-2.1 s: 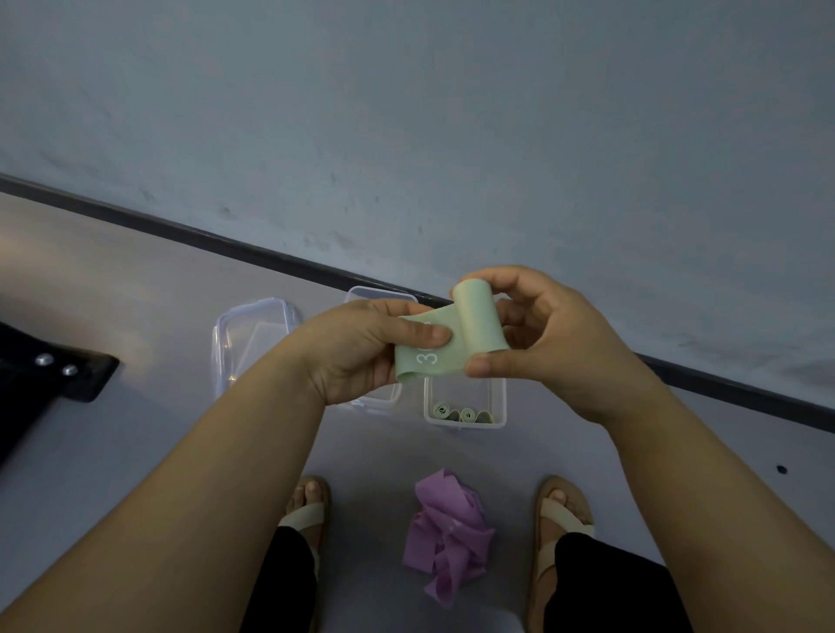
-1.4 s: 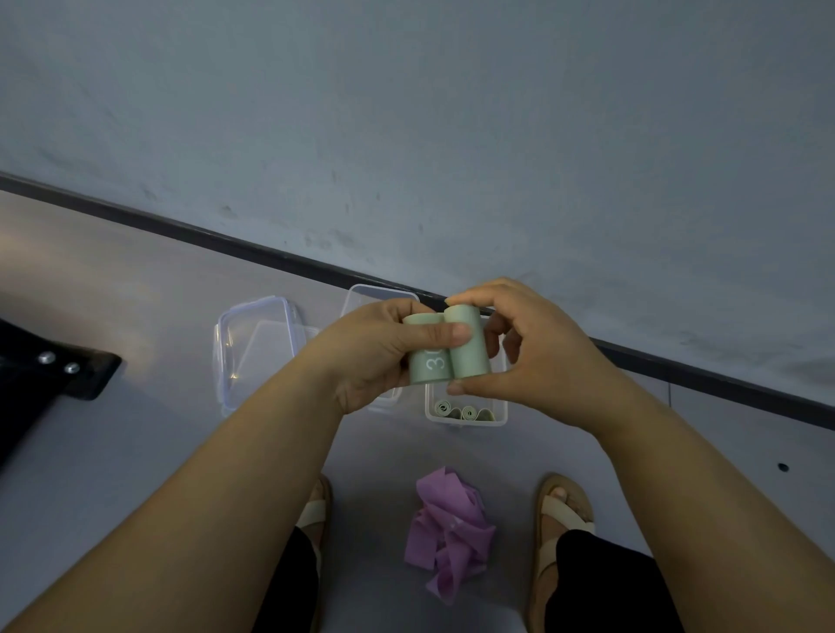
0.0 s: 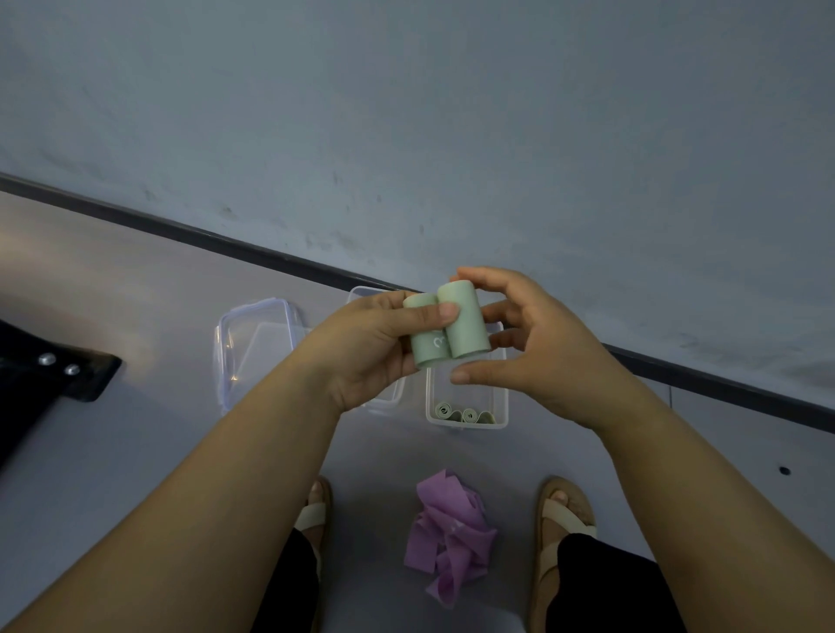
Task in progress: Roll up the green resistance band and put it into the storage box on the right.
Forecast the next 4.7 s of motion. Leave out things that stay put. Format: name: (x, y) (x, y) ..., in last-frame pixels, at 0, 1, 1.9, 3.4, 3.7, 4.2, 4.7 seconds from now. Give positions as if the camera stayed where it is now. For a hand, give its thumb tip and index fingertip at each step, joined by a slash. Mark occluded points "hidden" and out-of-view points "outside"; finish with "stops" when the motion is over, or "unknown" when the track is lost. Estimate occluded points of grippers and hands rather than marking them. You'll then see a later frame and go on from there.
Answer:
green resistance band: (453, 322) (465, 332) (474, 342) (467, 336) (479, 337) (508, 367) (513, 384)
left hand: (455, 311)/(459, 306) (461, 323)/(469, 319) (482, 336)/(479, 329) (475, 344)/(483, 313) (485, 344)/(494, 307) (512, 376)/(522, 346) (485, 373)/(487, 367)
right hand: (446, 377)/(454, 271) (449, 374)/(452, 285) (451, 369)/(457, 317) (463, 348)/(471, 310) (480, 335)/(473, 304) (509, 370)/(507, 351) (511, 386)/(513, 370)

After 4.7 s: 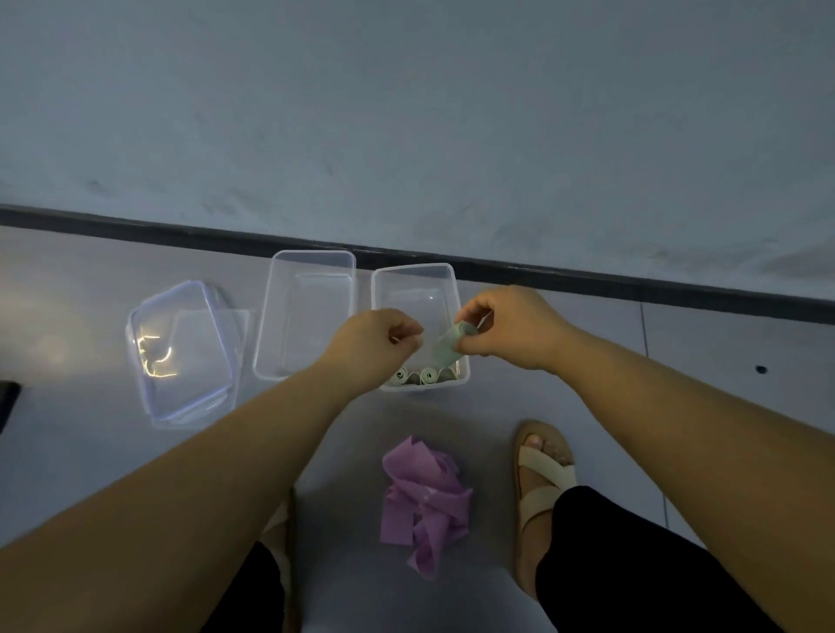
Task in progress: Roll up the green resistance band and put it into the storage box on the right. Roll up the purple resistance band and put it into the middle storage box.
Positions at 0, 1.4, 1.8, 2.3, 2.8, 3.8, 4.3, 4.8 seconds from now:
green resistance band: (453, 342) (458, 351) (448, 366) (445, 371) stops
left hand: (419, 335)/(424, 326) (429, 356)/(431, 356) (428, 355)/(430, 356) (425, 355)/(429, 354) (426, 356)/(431, 355) (404, 352)/(413, 346) (396, 477)/(389, 458) (387, 473)/(387, 479)
right hand: (450, 345)/(452, 325) (453, 358)/(450, 342) (452, 363)/(441, 362) (452, 357)/(443, 359) (453, 353)/(443, 352) (444, 363)/(436, 351) (418, 485)/(433, 458) (431, 457)/(437, 476)

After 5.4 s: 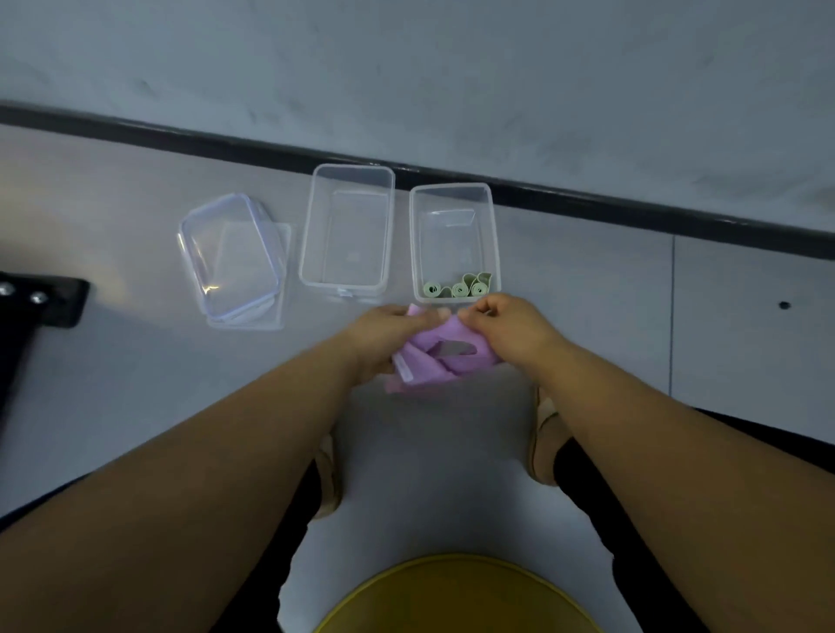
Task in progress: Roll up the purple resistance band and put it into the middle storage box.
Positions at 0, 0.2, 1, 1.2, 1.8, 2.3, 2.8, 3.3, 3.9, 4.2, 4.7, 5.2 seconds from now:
purple resistance band: (441, 350) (444, 341) (430, 245) (447, 238) (390, 232) (386, 245) (411, 240) (389, 243) (452, 258) (427, 264) (421, 272) (395, 275)
left hand: (449, 315)/(440, 331) (446, 289)/(443, 302) (361, 157)/(384, 210) (438, 199)/(431, 224) (359, 155)/(374, 163) (381, 104)/(416, 197) (418, 181)/(431, 157) (391, 156)/(411, 167) (446, 203)/(434, 188) (410, 190)/(423, 188) (398, 196)/(417, 200) (377, 175)/(396, 178)
right hand: (458, 310)/(458, 320) (467, 284)/(467, 289) (497, 170)/(480, 172) (511, 160)/(491, 164) (440, 174)/(414, 208) (468, 162)/(446, 157) (466, 142)/(460, 183) (485, 166)/(463, 172) (465, 156)/(459, 175) (471, 158)/(461, 174) (458, 157)/(444, 167) (394, 240)/(394, 192)

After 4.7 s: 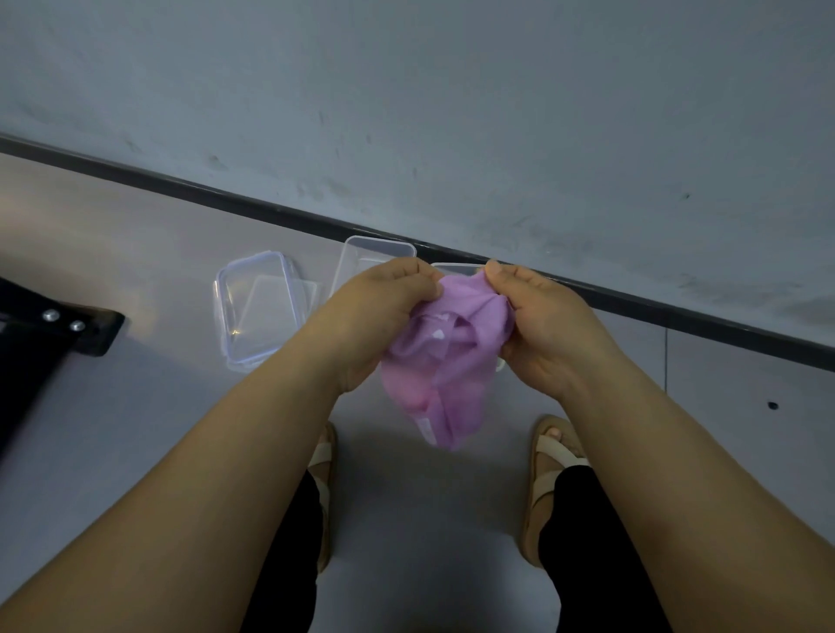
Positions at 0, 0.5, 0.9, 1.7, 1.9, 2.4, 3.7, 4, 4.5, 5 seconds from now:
purple resistance band: (444, 352) (423, 354) (416, 331) (409, 368) (398, 372) (377, 373) (376, 352) (334, 349) (307, 351) (358, 384)
purple resistance band: hidden hidden hidden hidden hidden hidden (459, 303) (506, 311) (447, 429) (391, 481)
purple resistance band: hidden hidden hidden hidden hidden hidden hidden (361, 388) (287, 403) (409, 450)
left hand: (430, 289)/(447, 297) (416, 272)/(432, 278) (396, 247)/(401, 282) (364, 242)/(368, 284) (353, 257)/(364, 292) (343, 276)/(358, 308) (353, 287)/(346, 318) (290, 263)/(269, 277) (330, 262)/(322, 290) (346, 252)/(347, 289)
right hand: (480, 263)/(469, 271) (426, 327)/(428, 287) (480, 259)/(460, 266) (530, 265)/(512, 264) (521, 276)/(509, 273) (423, 308)/(422, 314) (515, 265)/(512, 277) (543, 253)/(534, 252) (421, 400)/(436, 395) (415, 371)/(417, 382)

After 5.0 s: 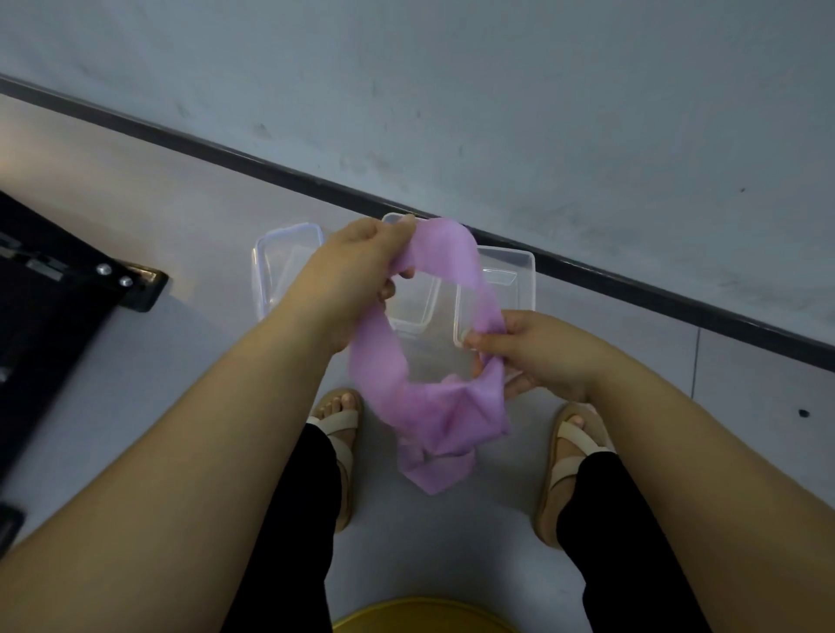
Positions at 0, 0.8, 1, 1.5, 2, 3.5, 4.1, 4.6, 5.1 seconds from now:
purple resistance band: (411, 346) (441, 335) (438, 328) (414, 305) (438, 274) (409, 274) (485, 288) (427, 276) (406, 275)
purple resistance band: (457, 411) (464, 328) (461, 325) (474, 279) (484, 272) (478, 262) (508, 265) (506, 270) (512, 320)
left hand: (414, 216)/(411, 253) (462, 270)/(455, 309) (460, 263)/(453, 297) (400, 254)/(395, 286) (402, 218)/(419, 228) (352, 208)/(369, 235) (447, 203)/(466, 241) (385, 207)/(400, 217) (335, 223)/(340, 222)
right hand: (462, 340)/(464, 350) (465, 303)/(475, 262) (469, 321)/(468, 302) (517, 256)/(519, 253) (526, 272)/(531, 248) (517, 236)/(515, 226) (519, 239)/(515, 222) (533, 245)/(524, 225) (512, 271)/(514, 251)

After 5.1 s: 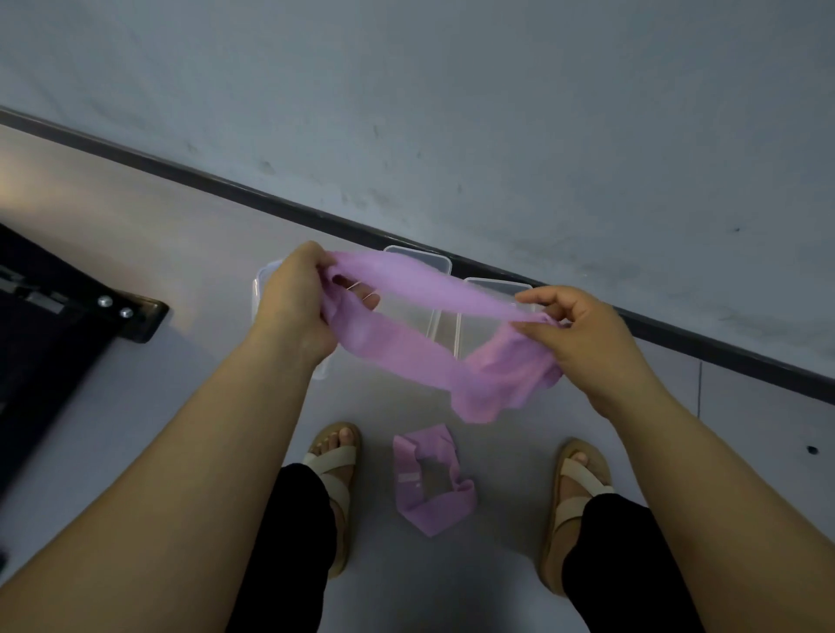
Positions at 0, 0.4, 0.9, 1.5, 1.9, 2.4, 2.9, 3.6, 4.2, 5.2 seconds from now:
purple resistance band: (404, 320) (356, 336) (426, 375) (507, 312) (459, 337) (514, 338) (511, 324) (508, 320) stops
purple resistance band: (511, 365) (505, 399) (435, 463) stops
left hand: (334, 267)/(340, 267) (366, 290)/(379, 301) (463, 312)/(452, 340) (428, 277)/(440, 295) (477, 284)/(488, 291) (506, 294)/(497, 263) (507, 280)/(515, 277) (494, 274)/(520, 266) (511, 284)/(522, 273) (508, 286)/(519, 272)
right hand: (511, 315)/(512, 297) (480, 384)/(473, 376) (461, 346)/(450, 306) (577, 272)/(579, 278) (508, 295)/(505, 287) (502, 296)/(503, 301) (528, 277)/(529, 276) (540, 276)/(530, 266) (532, 279)/(520, 267) (522, 285)/(517, 272)

